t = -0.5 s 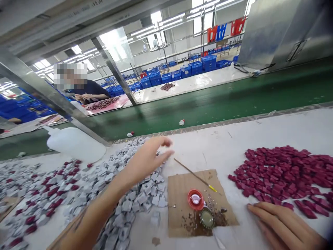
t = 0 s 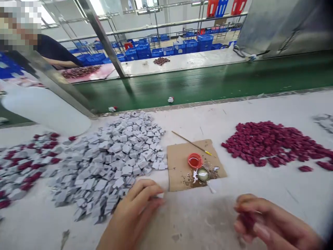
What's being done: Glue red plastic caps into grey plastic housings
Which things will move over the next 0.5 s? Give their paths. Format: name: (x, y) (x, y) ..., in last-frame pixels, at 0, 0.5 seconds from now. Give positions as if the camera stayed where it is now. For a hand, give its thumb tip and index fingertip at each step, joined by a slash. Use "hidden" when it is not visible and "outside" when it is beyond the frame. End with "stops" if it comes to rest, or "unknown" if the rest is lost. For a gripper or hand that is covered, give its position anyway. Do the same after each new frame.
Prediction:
grey plastic housing: (159, 196) (164, 231)
left hand: (158, 197)/(163, 198) (179, 235)/(180, 221)

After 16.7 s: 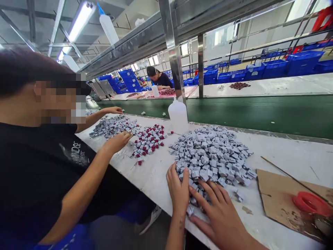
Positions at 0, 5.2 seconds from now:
pile of grey plastic housings: (211, 156) (209, 164)
left hand: (183, 170)/(177, 163) outside
right hand: (191, 211)/(190, 188) outside/(323, 216)

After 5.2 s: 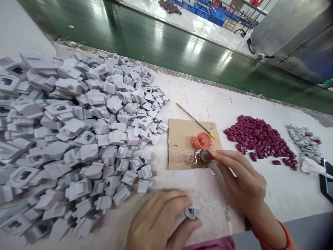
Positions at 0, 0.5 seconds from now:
grey plastic housing: (191, 212) (191, 202)
red plastic cap: (210, 157) (211, 191)
left hand: (195, 214)/(192, 203) (188, 205)/(190, 190)
right hand: (219, 160)/(212, 156) (217, 193)/(212, 187)

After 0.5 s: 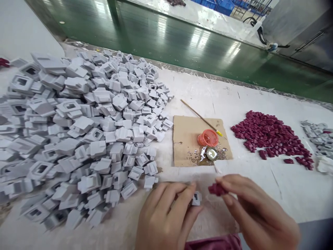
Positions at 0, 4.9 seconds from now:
right hand: (224, 191)/(219, 184) (242, 169)/(244, 159)

